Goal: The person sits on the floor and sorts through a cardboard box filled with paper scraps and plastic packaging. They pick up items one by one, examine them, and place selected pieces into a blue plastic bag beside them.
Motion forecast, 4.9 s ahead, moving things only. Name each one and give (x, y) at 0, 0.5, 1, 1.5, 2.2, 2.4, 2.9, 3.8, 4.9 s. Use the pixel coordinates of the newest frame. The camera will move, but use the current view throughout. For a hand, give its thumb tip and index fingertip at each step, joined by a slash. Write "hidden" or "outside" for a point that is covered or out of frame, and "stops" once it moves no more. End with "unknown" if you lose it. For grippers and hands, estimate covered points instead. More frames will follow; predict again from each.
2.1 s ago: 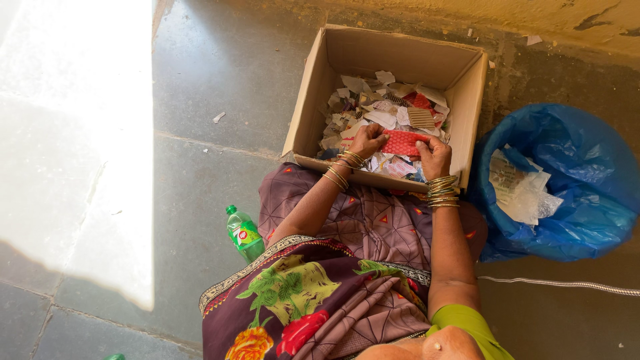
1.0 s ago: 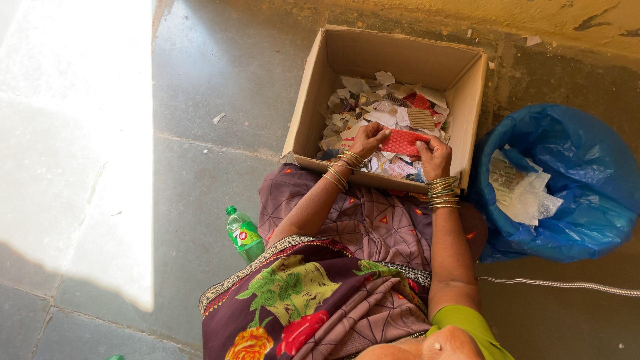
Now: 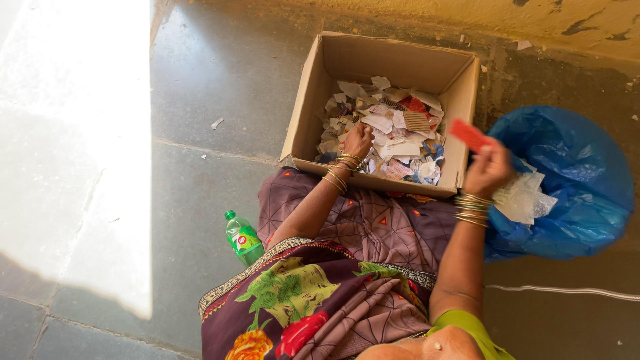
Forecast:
red dotted rectangular wrapper: (470, 136) (516, 176) stops
brown corrugated cardboard piece: (416, 121) (416, 121) (406, 120) (402, 128) (397, 140) (409, 130) (434, 128) hidden (506, 191)
clear plastic piece: hidden hidden hidden (382, 139) (382, 139) (382, 139) (382, 139) (382, 139) (400, 128)
white torn paper strip: hidden hidden (395, 120) (403, 126) (372, 140) (371, 141) (360, 133) stops
left hand: (370, 126)/(371, 132) (373, 132)/(370, 133) (375, 135)/(371, 136) (373, 136)/(369, 137) (361, 134)/(359, 122) (363, 137)/(361, 127) (356, 136)/(359, 120) (351, 146)/(347, 116) (362, 133)/(364, 109)
right hand: (489, 146)/(487, 140) (461, 142)/(456, 130) (399, 135)/(404, 105) (405, 127)/(411, 124) (402, 132)/(401, 131) (421, 131)/(419, 115) (423, 123)/(427, 123) (530, 165)/(544, 155) (406, 126)/(410, 115)

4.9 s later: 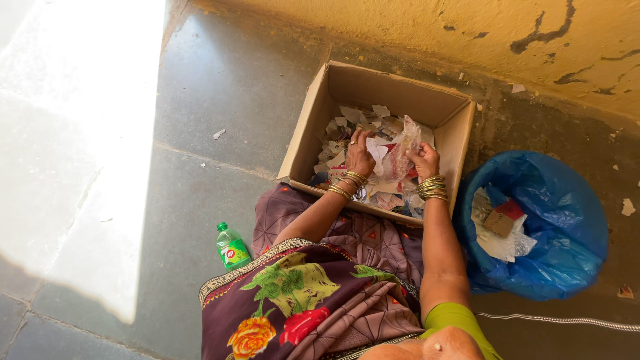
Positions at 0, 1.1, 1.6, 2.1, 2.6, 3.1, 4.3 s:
clear plastic piece: (402, 150) (374, 145) (374, 145) (369, 152) (394, 151) (527, 186) (498, 218)
brownish clear tape strip: hidden hidden (391, 151) (397, 151) (397, 151) (397, 151) (410, 140)
red dotted torn scrap: hidden (385, 157) (409, 151) (409, 161) (405, 161) stops
left hand: (364, 152)/(369, 130) (365, 147)/(362, 149) (354, 144)/(355, 149) (353, 140)/(357, 142) (385, 159)/(383, 152) (377, 156)/(376, 155) (374, 153)/(372, 152)
right hand: (406, 150)/(411, 140) (410, 147)/(395, 145) (420, 142)/(420, 142) (430, 151)/(433, 135) (396, 151)/(399, 148) (562, 196)/(564, 190) (410, 151)/(410, 147)

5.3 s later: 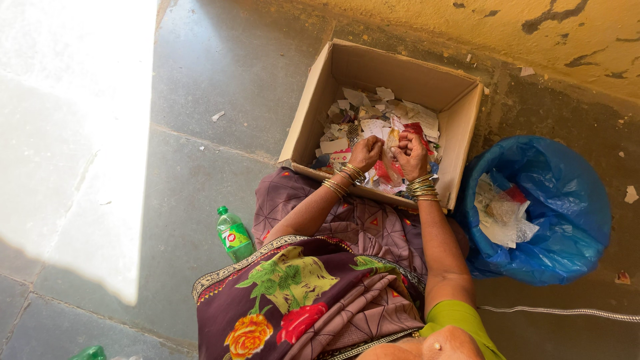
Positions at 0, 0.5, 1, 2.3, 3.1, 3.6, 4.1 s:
brownish clear tape strip: (393, 142) (396, 134) (403, 133) (409, 136) (541, 167) (517, 179) (517, 179)
left hand: (383, 141)/(382, 144) (382, 149)/(381, 146) (387, 144)/(386, 148) (394, 155)/(386, 154) (378, 144)/(377, 147) stops
right hand: (392, 148)/(399, 136) (395, 147)/(402, 134) (403, 144)/(404, 140) (412, 137)/(412, 137) (552, 166)/(551, 164) (494, 157)/(493, 151) (396, 167)/(402, 137)

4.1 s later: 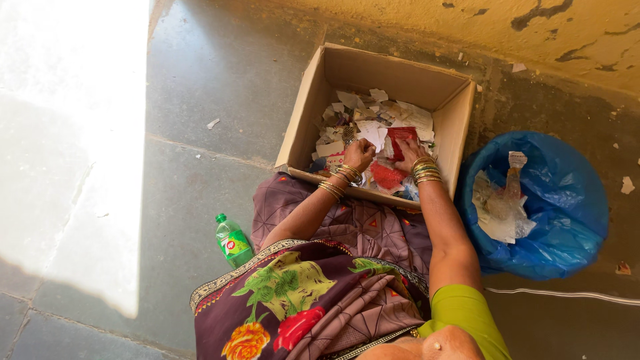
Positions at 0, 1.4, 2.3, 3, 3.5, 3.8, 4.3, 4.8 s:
red snack packet: (403, 141) (392, 134) (553, 162) (524, 205) stops
red dotted torn scrap: (387, 176) (387, 176) hidden (386, 190) (375, 182) (398, 154) (392, 152) (388, 147)
left hand: (374, 147)/(372, 149) (372, 141)/(368, 144) (360, 146)/(363, 138) (358, 139)/(359, 132) (359, 138)/(361, 133) (369, 133)/(366, 132) (389, 150)/(383, 148) (377, 137)/(378, 154)
right hand: (393, 168)/(398, 138) (428, 139)/(411, 132) (574, 178)/(575, 172) (385, 188)/(381, 182) (372, 186)/(373, 186) (406, 137)/(389, 137) (407, 136)/(388, 132) (387, 146)/(386, 139)

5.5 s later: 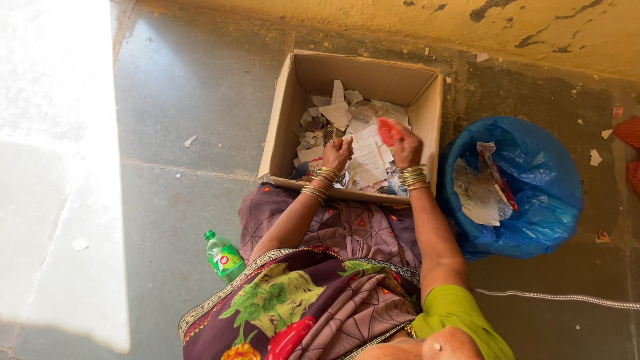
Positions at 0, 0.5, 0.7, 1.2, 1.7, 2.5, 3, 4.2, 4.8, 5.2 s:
red dotted torn scrap: (390, 132) (483, 167) (465, 181) hidden hidden hidden hidden hidden hidden hidden
cream printed paper piece: (367, 163) (367, 163) (367, 163) (367, 163) (365, 165) (364, 145) (421, 118) (476, 188) stops
white phone-shaped packaging card: hidden hidden hidden hidden hidden hidden hidden (366, 151) (375, 140) (372, 148)
left hand: (351, 136)/(351, 149) (352, 139)/(351, 151) (349, 140)/(350, 150) (344, 139)/(346, 140) (346, 141)/(345, 138) (354, 140)/(350, 149) (348, 140)/(347, 140) (346, 141)/(347, 140) (345, 151)/(343, 128) (359, 151)/(367, 127)
right hand: (396, 130)/(394, 125) (485, 174)/(495, 157) (455, 181)/(469, 154) (417, 136)/(413, 129) (377, 150)/(377, 147) (397, 131)/(382, 133) (444, 127)/(444, 127) (373, 166)/(364, 141) (389, 140)/(385, 127) (381, 144)/(375, 143)

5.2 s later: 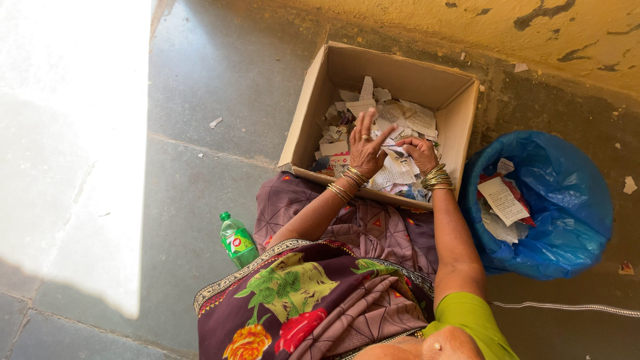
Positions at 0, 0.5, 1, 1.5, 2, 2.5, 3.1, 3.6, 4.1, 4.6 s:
white phone-shaped packaging card: (394, 149) (389, 150) (492, 140) (507, 168) (522, 197) stops
cream printed paper sheet: hidden hidden (398, 164) (398, 164) (389, 167) (400, 158) (385, 133) (407, 140) (534, 180) (510, 195)
left hand: (380, 151)/(391, 127) (383, 147)/(374, 149) (374, 142)/(373, 143) (375, 141)/(375, 144) (375, 141)/(375, 145) (370, 137)/(369, 133) (377, 137)/(374, 139) (382, 148)/(380, 151) (378, 145)/(378, 148) (377, 144)/(375, 147)
right hand: (404, 146)/(397, 145) (396, 148)/(395, 148) (515, 150)/(513, 146) (523, 179)/(523, 171) (394, 171)/(387, 150) (412, 148)/(413, 143) (415, 138)/(408, 138) (424, 134)/(424, 130) (554, 193)/(552, 180) (446, 156)/(444, 146)

